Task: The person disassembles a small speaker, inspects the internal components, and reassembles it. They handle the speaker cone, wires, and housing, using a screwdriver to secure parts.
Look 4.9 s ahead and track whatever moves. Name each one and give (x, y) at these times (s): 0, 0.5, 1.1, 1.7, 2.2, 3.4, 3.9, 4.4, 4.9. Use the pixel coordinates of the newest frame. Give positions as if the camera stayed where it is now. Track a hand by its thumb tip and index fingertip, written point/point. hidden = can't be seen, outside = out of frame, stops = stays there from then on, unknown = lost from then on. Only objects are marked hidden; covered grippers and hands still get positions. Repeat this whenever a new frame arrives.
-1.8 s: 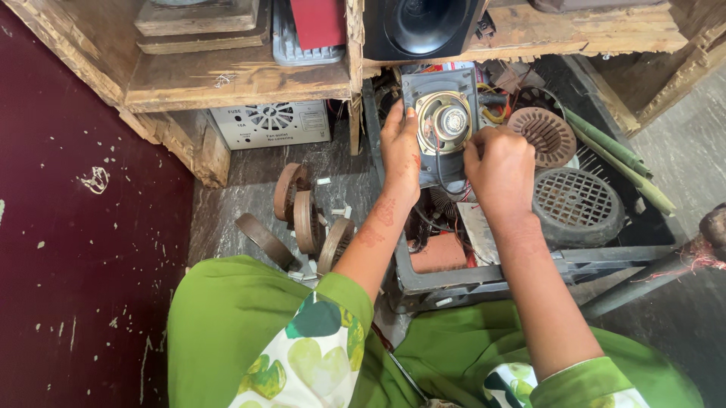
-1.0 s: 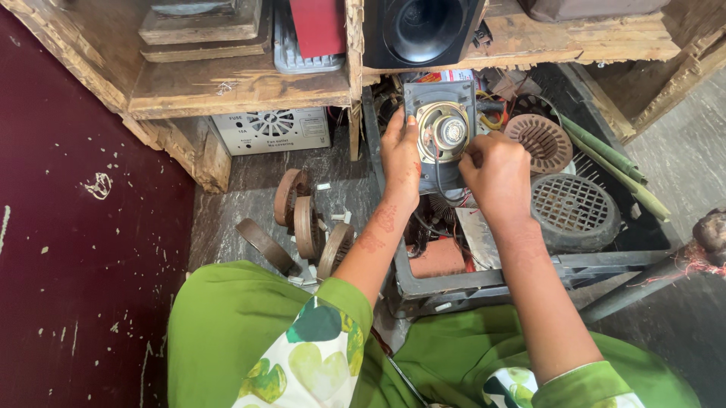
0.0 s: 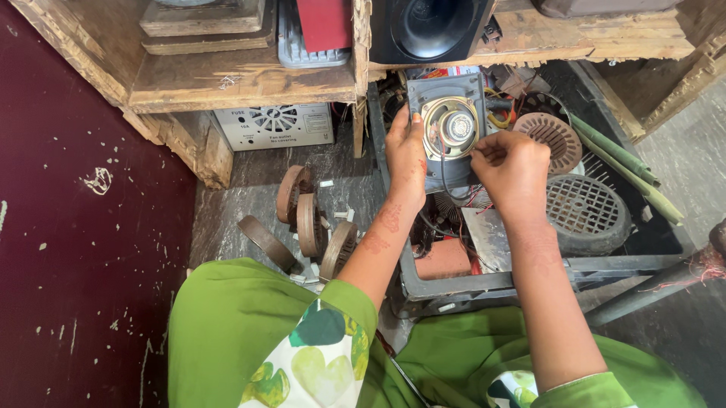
right hand: (475, 155)/(480, 147) (477, 147)/(484, 147) (475, 149)/(480, 142) (475, 145)/(482, 146) (477, 152)/(481, 140) (477, 139)/(484, 137) (474, 144)/(484, 141) (478, 142)/(482, 132) (477, 139)/(487, 133)

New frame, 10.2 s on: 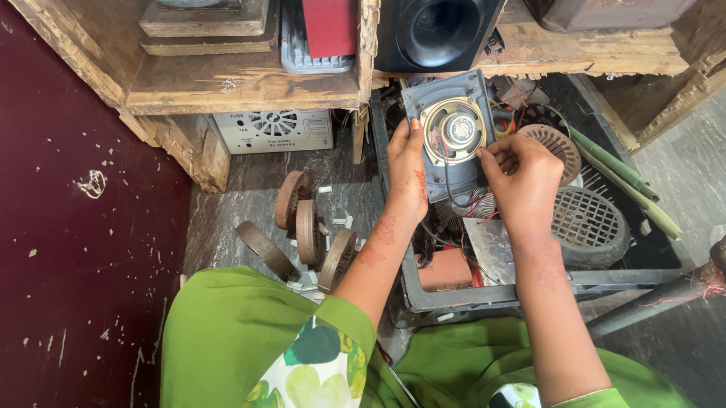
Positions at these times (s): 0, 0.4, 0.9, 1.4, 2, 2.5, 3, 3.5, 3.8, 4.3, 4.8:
right hand: (481, 153)/(494, 153) (484, 155)/(486, 145) (480, 152)/(492, 150) (484, 148)/(494, 148) (481, 154)/(491, 150) (484, 148)/(489, 143) (485, 152)/(489, 145) (481, 155)/(487, 151) (479, 152)/(488, 156) (477, 152)/(481, 145) (480, 151)/(488, 149)

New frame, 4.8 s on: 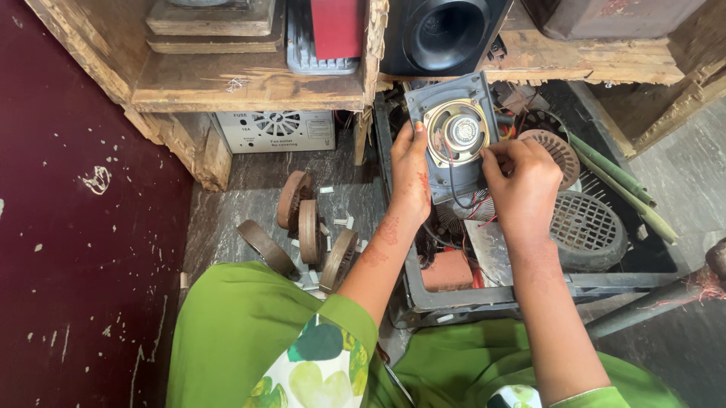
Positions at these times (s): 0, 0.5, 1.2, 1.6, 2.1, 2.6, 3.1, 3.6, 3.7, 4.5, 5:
small speaker in gray plastic panel: (456, 136) (454, 135) (455, 135) (454, 135) (457, 139) (460, 144) (459, 148) stops
red-handled screwdriver: (387, 364) (387, 364) (387, 364) (387, 364) (387, 364) (401, 374) (414, 383) (643, 200) (620, 171) (569, 171) (567, 169)
left hand: (421, 121)/(433, 109) (420, 121)/(432, 110) (419, 122)/(433, 111) (419, 121)/(433, 110) (424, 121)/(439, 113) (422, 125)/(435, 113) (422, 123)/(437, 111) (422, 122)/(436, 112) (423, 122)/(437, 112) (427, 133)/(435, 125) (428, 130)/(433, 120)
right hand: (486, 154)/(494, 152) (486, 156)/(493, 151) (484, 155)/(494, 147) (486, 154)/(493, 152) (483, 151)/(498, 150) (377, 358)/(380, 339) (399, 395)/(399, 361) (722, 167)/(649, 193) (691, 135)/(633, 159) (585, 156)/(575, 158) (560, 159)/(610, 145)

